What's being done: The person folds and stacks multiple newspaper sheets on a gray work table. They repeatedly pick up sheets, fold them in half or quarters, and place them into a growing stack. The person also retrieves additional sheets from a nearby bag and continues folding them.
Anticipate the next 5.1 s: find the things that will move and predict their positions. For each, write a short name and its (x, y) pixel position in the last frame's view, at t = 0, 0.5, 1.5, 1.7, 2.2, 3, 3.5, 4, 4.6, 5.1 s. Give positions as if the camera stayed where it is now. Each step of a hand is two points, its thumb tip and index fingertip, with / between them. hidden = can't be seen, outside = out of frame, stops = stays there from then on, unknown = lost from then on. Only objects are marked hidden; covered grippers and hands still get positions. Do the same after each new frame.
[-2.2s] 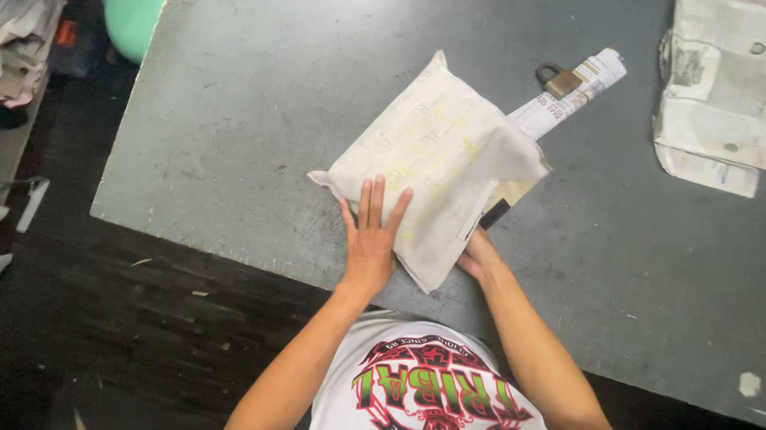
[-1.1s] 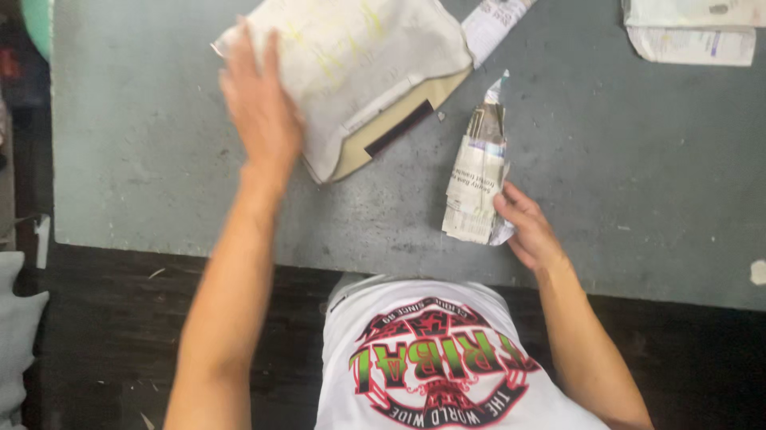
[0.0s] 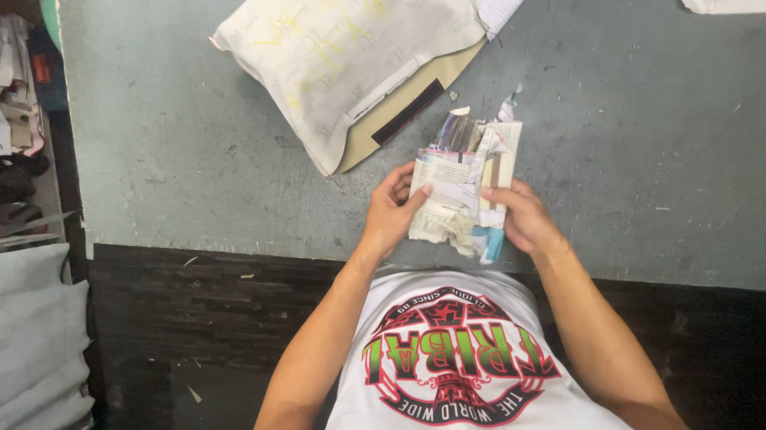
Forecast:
bundle of folded newspaper pieces: (464, 182) (469, 181) (490, 180) (499, 177) (505, 153) (538, 153) (639, 126) (649, 122) stops
white pointed newspaper strip with Korean headline: hidden hidden hidden hidden (449, 168) (475, 169) (463, 161) (457, 154) (404, 180) (401, 174)
left hand: (430, 188)/(423, 164) (416, 176)/(421, 165) (425, 176)/(422, 158) (417, 181)/(407, 153) (396, 185)/(400, 176) (424, 181)/(409, 183) (399, 190)/(392, 189) (373, 195)/(368, 192) (277, 219)/(264, 210) (270, 225)/(266, 219)
right hand: (487, 191)/(473, 174) (520, 170)/(499, 159) (545, 171)/(538, 154) (540, 179)/(571, 143) (491, 204)/(488, 167) (534, 203)/(551, 144) (638, 159)/(668, 116) (497, 164)/(519, 117) (481, 181)/(489, 142) (505, 159)/(509, 153)

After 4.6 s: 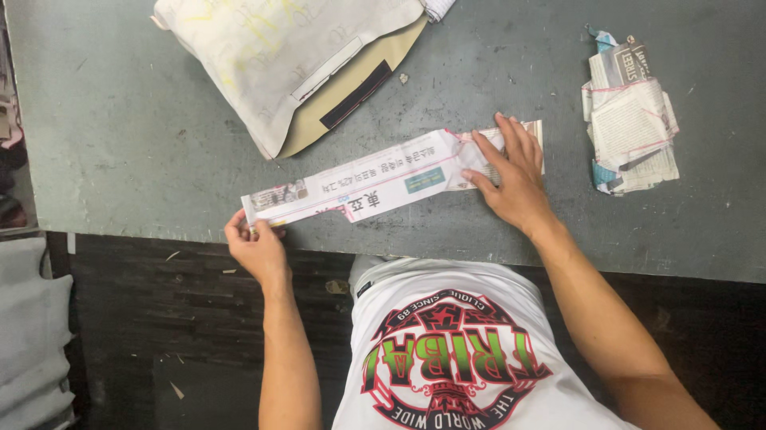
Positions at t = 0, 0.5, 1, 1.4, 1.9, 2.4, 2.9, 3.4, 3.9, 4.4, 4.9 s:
white pointed newspaper strip with Korean headline: (385, 179) (381, 173) (428, 128) (426, 121) (528, 107) stops
beige newspaper strip with small print: (527, 137) (527, 137) (527, 137) (527, 137) (498, 166) (536, 225) (469, 187) (401, 144) (397, 158) (327, 186) (327, 186)
tan newspaper strip printed Group Inc: hidden hidden hidden hidden hidden hidden hidden hidden hidden (658, 119) (453, 177)
left hand: (261, 219)/(248, 210) (255, 225)/(251, 219) (298, 197)/(290, 188) (310, 193)/(275, 169) (490, 194)/(499, 164) (503, 221)/(507, 190) (412, 231)/(409, 218) (329, 176)/(320, 174) (315, 185)/(299, 173) (371, 177)/(368, 157) (443, 177)/(444, 160)
right hand: (466, 178)/(474, 138) (490, 156)/(493, 149) (565, 92)/(571, 80) (545, 92)/(593, 40) (515, 178)/(522, 146) (532, 191)/(524, 173) (522, 111)/(523, 97) (504, 93)/(518, 65) (573, 116)/(595, 86) (688, 129)/(689, 114) (458, 228)/(453, 207)

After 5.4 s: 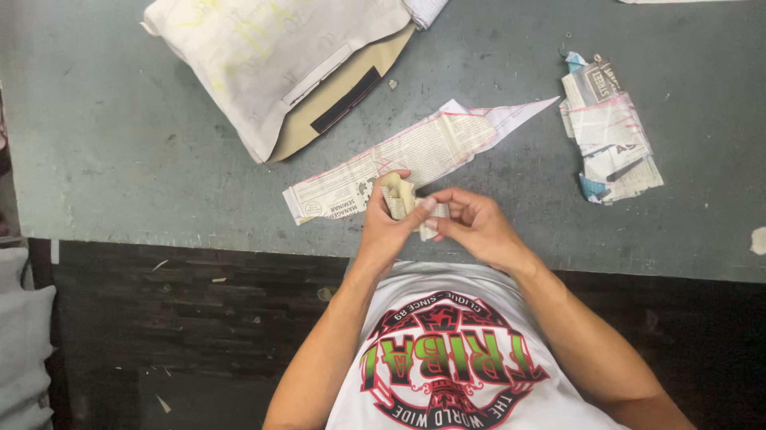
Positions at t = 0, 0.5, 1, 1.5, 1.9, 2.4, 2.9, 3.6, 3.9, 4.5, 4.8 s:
tan newspaper strip printed Group Inc: (409, 203) (392, 156) (410, 155) (402, 199) (402, 199) (402, 199) (402, 199) (402, 199) (402, 199) hidden hidden
pale newspaper strip with red markings: hidden hidden hidden (606, 117) (576, 104) (452, 208) (410, 174) (396, 171) (359, 189) stops
newspaper strip with black headline band: hidden hidden hidden hidden hidden hidden hidden hidden (636, 119) (693, 124) (494, 178)
left hand: (422, 198)/(409, 176) (343, 181)/(340, 171) (364, 214)/(376, 186) (422, 201)/(426, 172) (501, 196)/(474, 120) (415, 216)/(410, 209) (348, 222)/(344, 217) (324, 185)/(306, 160) (367, 176)/(359, 150) (418, 188)/(412, 155) (459, 187)/(446, 137)
right hand: (433, 221)/(426, 201) (475, 137)/(470, 127) (508, 156)/(485, 140) (627, 137)/(633, 124) (606, 156)/(613, 141) (503, 199)/(492, 162) (532, 136)/(520, 124) (607, 142)/(632, 118) (637, 138)/(648, 119) (711, 136)/(704, 125) (528, 166)/(512, 163)

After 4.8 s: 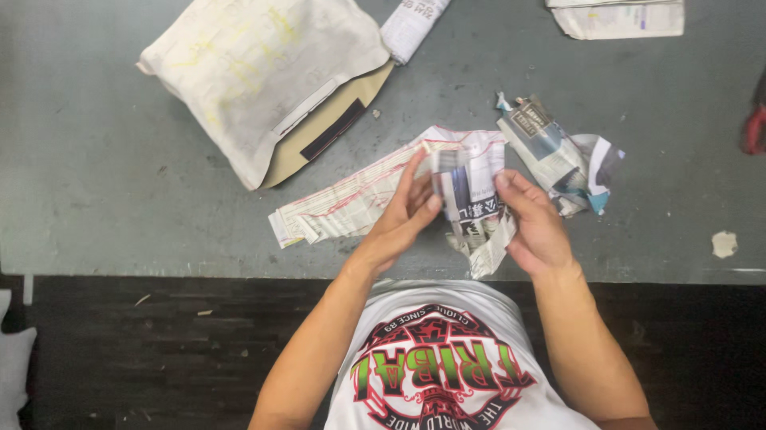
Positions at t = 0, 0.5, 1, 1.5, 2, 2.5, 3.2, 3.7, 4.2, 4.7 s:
newspaper strip with black headline band: (469, 185) (458, 170) (451, 141) (434, 175) (376, 186) (379, 193) stops
narrow newspaper strip printed Agri output: (488, 251) (465, 210) (465, 210) (465, 210) (465, 210) (465, 210) (453, 222) (397, 203) (391, 190) (396, 173)
white newspaper strip with teal tip: (601, 167) (601, 167) (601, 167) (601, 167) (601, 167) (601, 167) (601, 167) (601, 167) (601, 167) (585, 155)
left hand: (439, 198)/(425, 154) (423, 195)/(421, 175) (468, 160)/(450, 132) (362, 221)/(354, 199) (302, 221)/(289, 200) (344, 218)/(320, 195) (440, 238)/(425, 231) (357, 228)/(335, 226) (343, 212)/(327, 202) (348, 205)/(326, 177)
right hand: (501, 177)/(487, 175) (478, 175)/(483, 154) (496, 174)/(461, 182) (479, 156)/(470, 156) (461, 162)/(473, 146) (500, 195)/(510, 164) (464, 233)/(465, 226) (443, 186)/(441, 185) (444, 177)/(446, 166) (592, 154)/(617, 124)

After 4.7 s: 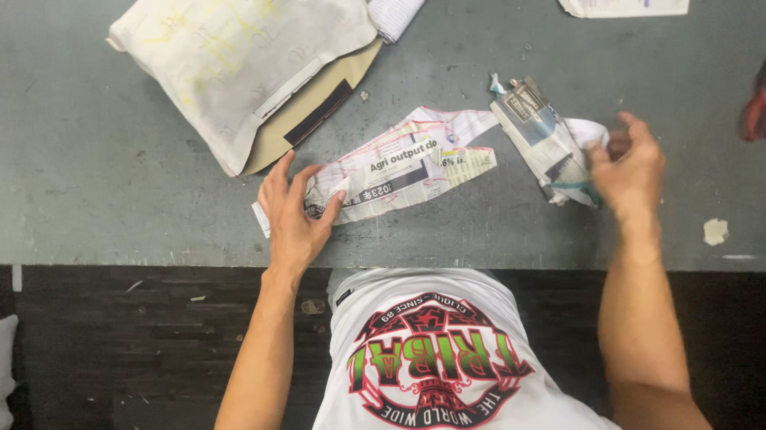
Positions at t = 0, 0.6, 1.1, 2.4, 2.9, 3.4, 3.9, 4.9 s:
bundle of folded newspaper pieces: (545, 141) (545, 141) (545, 141) (545, 141) (545, 141) (545, 141) (565, 133) (483, 179)
white newspaper strip with teal tip: (586, 146) (522, 179) (420, 202) (386, 166) (389, 174) (385, 166) (392, 165) (392, 165)
left hand: (342, 197)/(318, 168) (499, 190)/(509, 172) (354, 182)/(333, 149) (263, 203)/(248, 194) (275, 206)/(267, 201) (278, 206)/(273, 204) (291, 191)/(286, 180) (461, 182)/(448, 160)
right hand: (593, 144)/(620, 113) (532, 186)/(526, 163) (473, 220)/(452, 199) (512, 110)/(497, 99) (483, 132)/(494, 126) (497, 126)/(506, 115) (559, 155)/(578, 133) (509, 190)/(492, 187)

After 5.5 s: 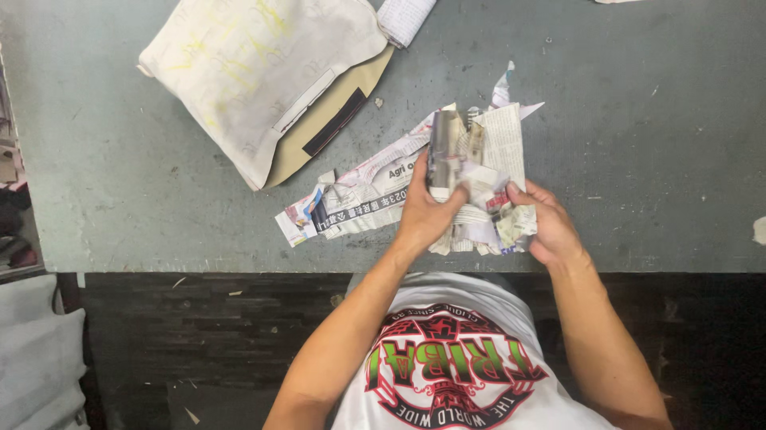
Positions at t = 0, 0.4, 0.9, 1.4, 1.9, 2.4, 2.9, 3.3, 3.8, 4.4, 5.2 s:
bundle of folded newspaper pieces: (479, 177) (473, 174) (446, 176) (377, 183) (391, 176) (430, 197) (455, 178) (436, 183) (428, 192) (420, 193) (428, 184)
newspaper strip with black headline band: (365, 208) (365, 208) (365, 208) (340, 223) (320, 236) hidden hidden hidden hidden hidden hidden
left hand: (466, 188)/(437, 152) (412, 176)/(428, 174) (392, 175)/(416, 173) (330, 206)/(326, 185) (328, 212)/(275, 195) (418, 213)/(393, 160) (407, 171)/(396, 143) (417, 170)/(414, 158) (419, 175)/(406, 136) (426, 187)/(423, 153) (439, 185)/(449, 166)
right hand: (513, 188)/(496, 178) (525, 178)/(506, 169) (518, 167)/(503, 163) (470, 165)/(471, 139) (397, 232)/(407, 176) (419, 226)/(443, 174) (470, 177)/(468, 165) (454, 198)/(456, 175) (425, 229)/(440, 179) (442, 220)/(447, 176) (448, 216)/(447, 179)

